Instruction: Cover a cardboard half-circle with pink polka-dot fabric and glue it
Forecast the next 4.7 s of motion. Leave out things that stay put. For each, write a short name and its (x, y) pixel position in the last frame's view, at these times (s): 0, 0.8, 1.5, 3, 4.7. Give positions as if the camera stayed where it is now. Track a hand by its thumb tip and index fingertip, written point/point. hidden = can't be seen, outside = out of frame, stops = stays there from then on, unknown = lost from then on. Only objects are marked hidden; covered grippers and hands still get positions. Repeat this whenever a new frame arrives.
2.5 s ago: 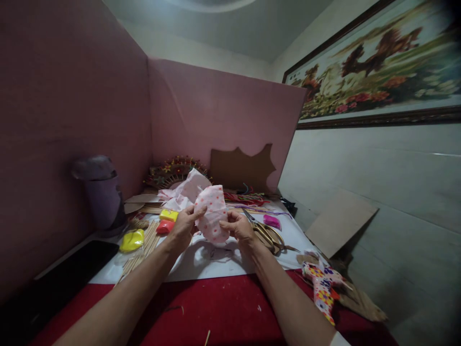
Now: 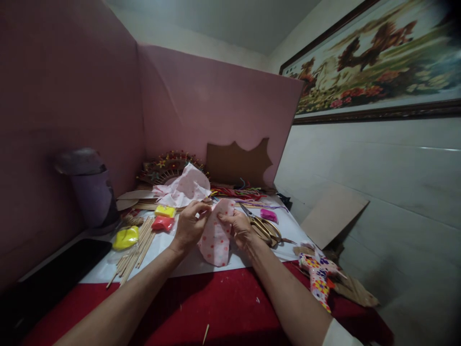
pink polka-dot fabric piece: (216, 234) (218, 236) (219, 237) (214, 236) (226, 220)
right hand: (217, 215)/(220, 212) (214, 215)/(214, 213) (215, 217)/(214, 214) (222, 210)/(220, 210) (237, 207)/(238, 209)

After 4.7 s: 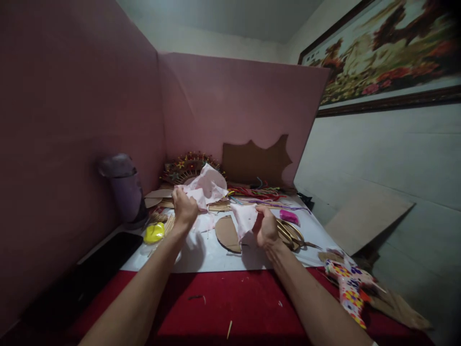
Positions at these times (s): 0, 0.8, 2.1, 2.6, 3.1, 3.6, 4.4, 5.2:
pink polka-dot fabric piece: (244, 220) (236, 233) hidden (238, 220) (222, 223) (223, 222) (253, 211) (244, 225)
cardboard half-circle: (228, 234) (228, 234) (228, 234) (222, 230) (236, 245) (235, 252) (232, 263) (223, 227)
right hand: (255, 207)/(256, 209) (239, 211)/(237, 216) unknown

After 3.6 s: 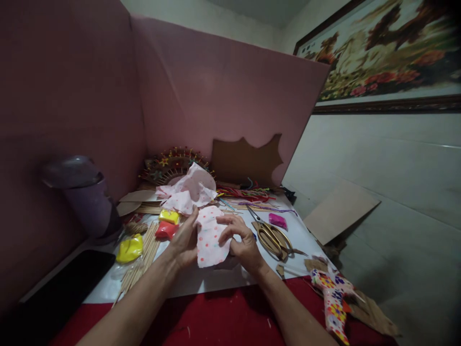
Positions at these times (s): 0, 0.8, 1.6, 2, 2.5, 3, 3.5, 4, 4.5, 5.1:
pink polka-dot fabric piece: (212, 236) (245, 224) (235, 241) (222, 240) (222, 232) (224, 234) (226, 233) (225, 232) (224, 231) (215, 242)
cardboard half-circle: (224, 268) (221, 281) (211, 243) (209, 236) hidden hidden hidden hidden hidden hidden
left hand: (202, 208)/(221, 212) (231, 265)/(229, 238) (219, 221)/(219, 222) (218, 219)/(217, 222) (215, 218)/(219, 218) (222, 224)/(220, 221) (220, 222)/(210, 223) (218, 224)/(209, 230) (213, 219)/(204, 228) (210, 215)/(203, 221)
right hand: (231, 242)/(221, 244) (261, 205)/(261, 214) (237, 215)/(238, 226) (233, 212)/(223, 224) (225, 228)/(229, 214) (220, 233)/(226, 223) (224, 228)/(226, 216) (224, 227)/(226, 218) (225, 227)/(226, 218) (217, 238)/(215, 227)

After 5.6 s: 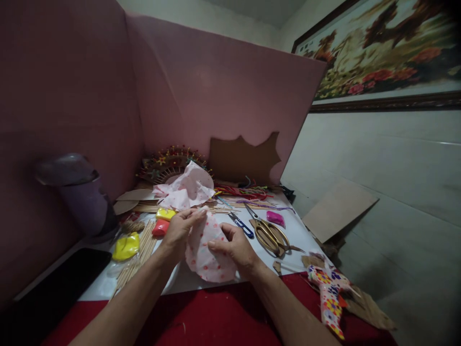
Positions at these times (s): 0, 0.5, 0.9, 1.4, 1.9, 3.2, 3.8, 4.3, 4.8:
pink polka-dot fabric piece: (208, 247) (208, 246) (209, 246) (211, 243) (212, 233) (205, 238) (209, 252) (207, 253) (206, 245)
cardboard half-circle: hidden hidden hidden hidden hidden (212, 213) (208, 225) (208, 227) (209, 222)
left hand: (209, 212)/(205, 215) (202, 205)/(202, 213) (205, 210)/(198, 216) (199, 207)/(192, 216) (192, 213)/(192, 201) (213, 218)/(216, 212) (190, 199)/(210, 196) (185, 196)/(210, 194) (187, 194)/(208, 193)
right hand: (208, 245)/(209, 236) (213, 245)/(210, 234) (212, 242)/(210, 233) (212, 239)/(211, 235) (219, 232)/(218, 227) (220, 223)/(220, 221) (219, 233)/(220, 236) (220, 234)/(221, 235) (222, 228)/(225, 233)

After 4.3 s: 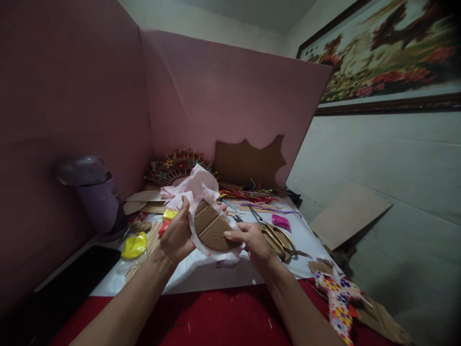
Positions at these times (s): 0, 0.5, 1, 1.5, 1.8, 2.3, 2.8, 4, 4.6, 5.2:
pink polka-dot fabric piece: (212, 253) (211, 245) (211, 241) (212, 236) (213, 238) (210, 242) (214, 257) (219, 241) (214, 250) (225, 209)
cardboard half-circle: (213, 228) (214, 223) (215, 220) (210, 214) (210, 216) (210, 220) (219, 235) (226, 229) (223, 234) (224, 227)
left hand: (191, 196)/(216, 196) (193, 195)/(213, 194) (215, 222)/(218, 202) (211, 213)/(208, 194) (211, 215)/(210, 196) (211, 221)/(211, 207) (220, 234)/(223, 218) (202, 205)/(201, 211) (204, 208)/(202, 213) (191, 202)/(188, 211)
right hand: (225, 235)/(226, 237) (227, 229)/(230, 234) (226, 226)/(227, 231) (241, 211)/(232, 221) (243, 211)/(230, 223) (223, 228)/(229, 233) unknown

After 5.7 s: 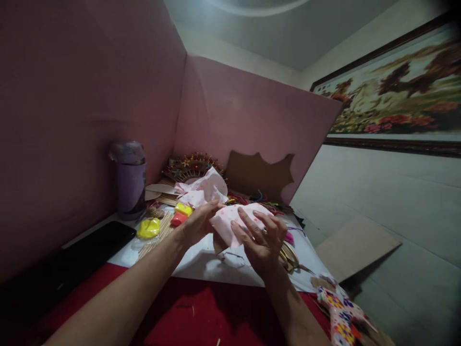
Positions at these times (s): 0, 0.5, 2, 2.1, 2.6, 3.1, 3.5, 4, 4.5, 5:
pink polka-dot fabric piece: (234, 222) (245, 221) (243, 221) (243, 221) (223, 209) (224, 238) (221, 238) (223, 243) (225, 245) (227, 251)
cardboard half-circle: (220, 242) hidden hidden hidden (229, 227) (232, 228) (224, 217) (228, 222) (228, 224) (232, 229)
left hand: (223, 201)/(228, 209) (225, 207)/(225, 206) (219, 199)/(213, 205) (221, 201)/(214, 207) (216, 190)/(242, 212) (234, 218)/(236, 212) (227, 208)/(227, 196) (234, 215)/(231, 204) (232, 213)/(229, 200) (234, 218)/(234, 208)
right hand: (244, 227)/(236, 228) (263, 221)/(251, 215) (264, 221)/(252, 215) (264, 221)/(252, 216) (233, 226)/(228, 225) (236, 220)/(232, 226) (259, 209)/(239, 223) (237, 220)/(235, 203) (241, 217)/(239, 207) (242, 216)/(240, 224)

